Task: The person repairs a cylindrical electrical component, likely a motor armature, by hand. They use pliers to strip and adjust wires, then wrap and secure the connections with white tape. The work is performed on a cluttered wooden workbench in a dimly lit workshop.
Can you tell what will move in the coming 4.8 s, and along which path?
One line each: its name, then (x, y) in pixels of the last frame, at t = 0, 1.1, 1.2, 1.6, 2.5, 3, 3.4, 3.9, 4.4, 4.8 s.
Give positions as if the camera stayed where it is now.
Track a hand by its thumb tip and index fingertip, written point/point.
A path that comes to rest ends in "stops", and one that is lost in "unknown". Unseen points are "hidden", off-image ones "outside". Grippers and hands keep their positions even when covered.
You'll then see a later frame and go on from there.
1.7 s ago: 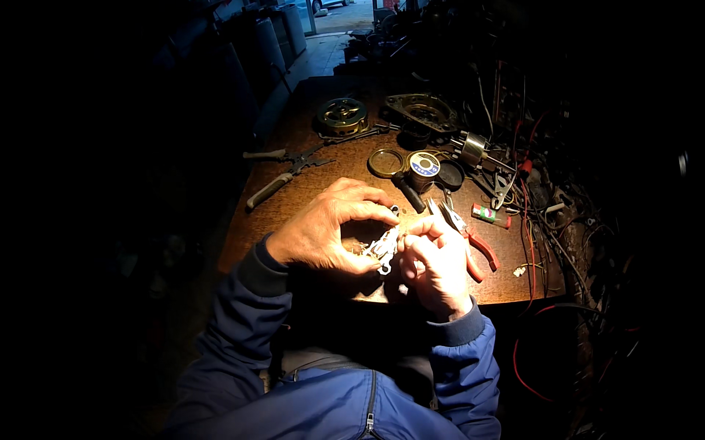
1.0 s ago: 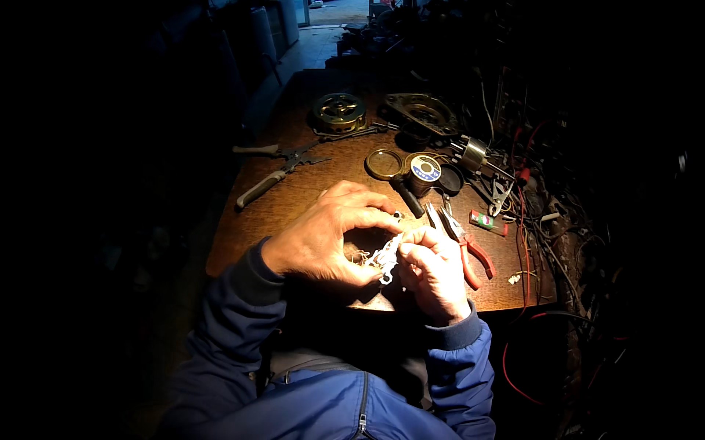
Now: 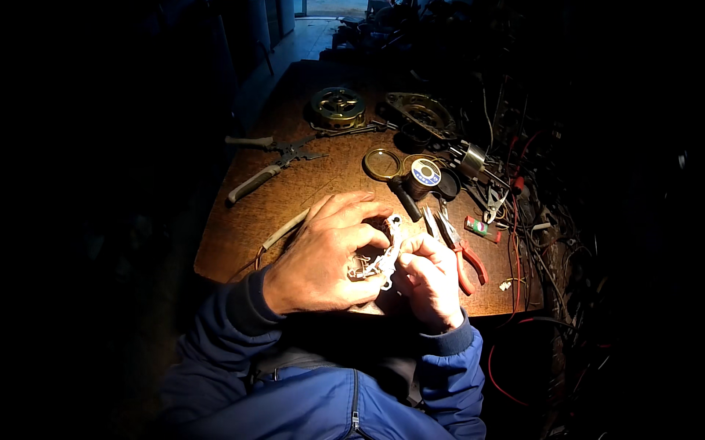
left hand: (374, 277)/(382, 246) (372, 276)/(381, 252) (372, 276)/(380, 252) (372, 276)/(379, 253) (369, 274)/(383, 250) (369, 276)/(387, 249) (371, 277)/(388, 253) (379, 273)/(401, 242) (371, 286)/(406, 248) (356, 290)/(396, 242)
right hand: (402, 258)/(401, 259) (402, 257)/(400, 259) (403, 257)/(401, 260) (404, 257)/(402, 260) (396, 254)/(392, 254) (397, 253)/(393, 253) (396, 260)/(392, 258) (398, 263)/(390, 258) (388, 259)/(389, 252) (414, 256)/(409, 247)

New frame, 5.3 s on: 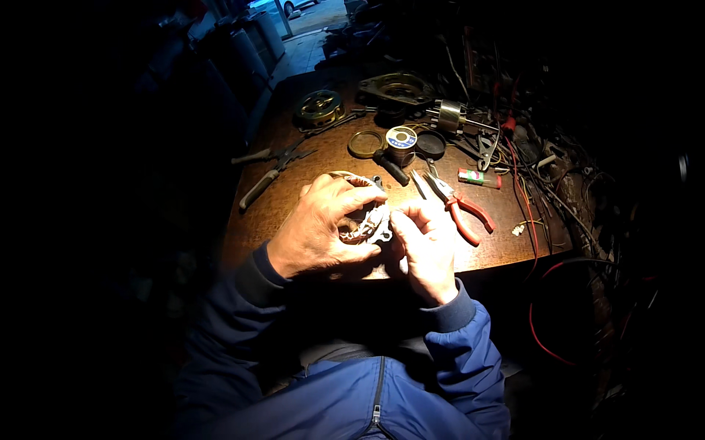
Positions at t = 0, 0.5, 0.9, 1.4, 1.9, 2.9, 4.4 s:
left hand: (370, 250)/(381, 197) (357, 256)/(379, 195) (357, 258)/(382, 196) (358, 257)/(381, 198) (360, 256)/(382, 197) stops
right hand: (393, 216)/(389, 219) (387, 218)/(384, 215) (381, 219)/(378, 213) (380, 223)/(379, 218) (383, 224)/(382, 218) (386, 218)/(385, 208) (402, 213)/(406, 217)

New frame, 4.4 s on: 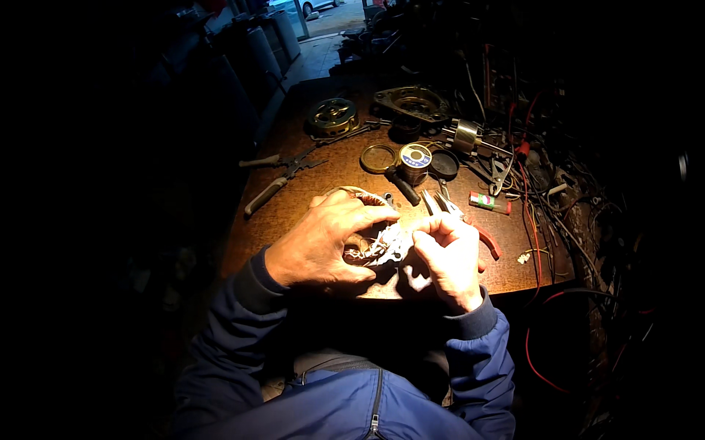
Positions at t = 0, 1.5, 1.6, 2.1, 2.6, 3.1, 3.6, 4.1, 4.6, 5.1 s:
left hand: (369, 273)/(396, 215) (378, 267)/(395, 214) (384, 267)/(398, 215) (386, 266)/(400, 215) (384, 271)/(397, 214) (386, 272)/(397, 211) (389, 271)/(382, 238) (384, 274)/(383, 240) (385, 274)/(384, 235) (383, 272)/(385, 230)
right hand: (410, 234)/(414, 238) (405, 244)/(400, 234) (409, 244)/(403, 235) (410, 244)/(407, 238) (412, 247)/(404, 241) (398, 259)/(395, 257) (401, 263)/(401, 259) (396, 262)/(396, 260) (395, 264)/(391, 258) (394, 264)/(389, 256)

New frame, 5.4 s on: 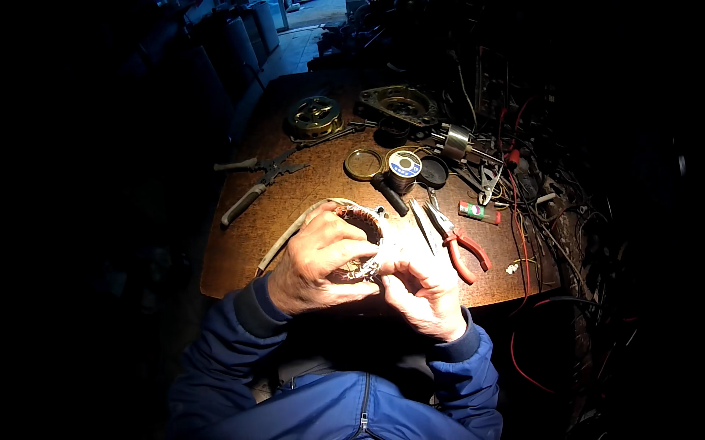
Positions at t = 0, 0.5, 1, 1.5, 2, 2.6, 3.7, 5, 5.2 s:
left hand: (372, 288)/(376, 245) (370, 285)/(394, 242) (364, 286)/(390, 240) (355, 290)/(385, 242) (356, 287)/(382, 241) (353, 286)/(382, 241) (360, 287)/(384, 240) (361, 284)/(378, 243) (358, 285)/(377, 246)
right hand: (381, 281)/(378, 271) (382, 280)/(380, 271) (398, 265)/(390, 250) (384, 270)/(381, 262) (377, 263)/(374, 255) (376, 256)/(373, 258) (381, 255)/(390, 241) (357, 279)/(364, 266) (351, 283)/(358, 269)

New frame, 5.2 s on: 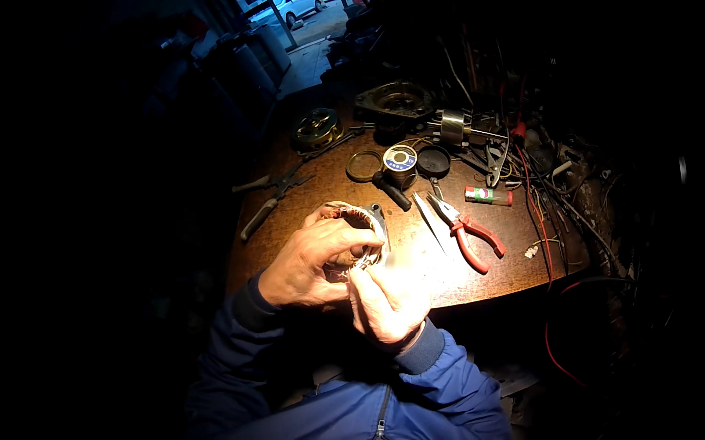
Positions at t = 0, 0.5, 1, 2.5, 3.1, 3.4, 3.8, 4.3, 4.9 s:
right hand: (353, 282)/(354, 267) (390, 258)/(393, 251) (384, 274)/(388, 266) (389, 273)/(394, 268) (385, 266)/(390, 253) (375, 257)/(372, 241) (395, 247)/(396, 238) (390, 261)/(395, 253) (374, 275)/(381, 267)

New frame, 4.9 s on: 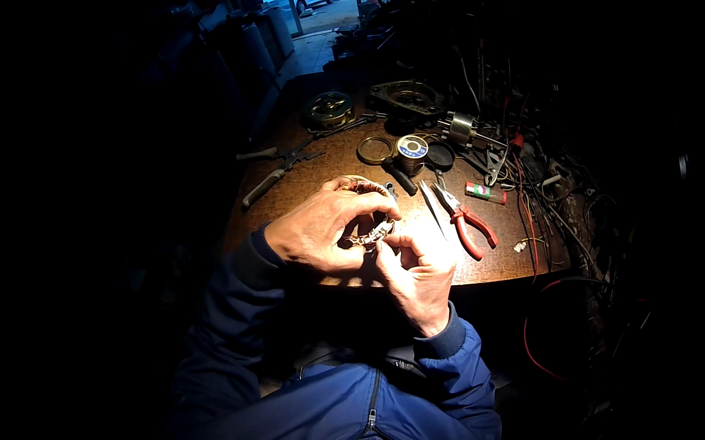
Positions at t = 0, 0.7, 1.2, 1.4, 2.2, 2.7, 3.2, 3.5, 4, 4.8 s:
right hand: (379, 250)/(387, 243) (378, 257)/(384, 252) (383, 258)/(389, 254) (383, 262)/(390, 257) (392, 256)/(396, 252) (385, 246)/(390, 237) (413, 239)/(412, 238) (393, 247)/(395, 235) (396, 241)/(395, 234) (391, 245)/(398, 226)

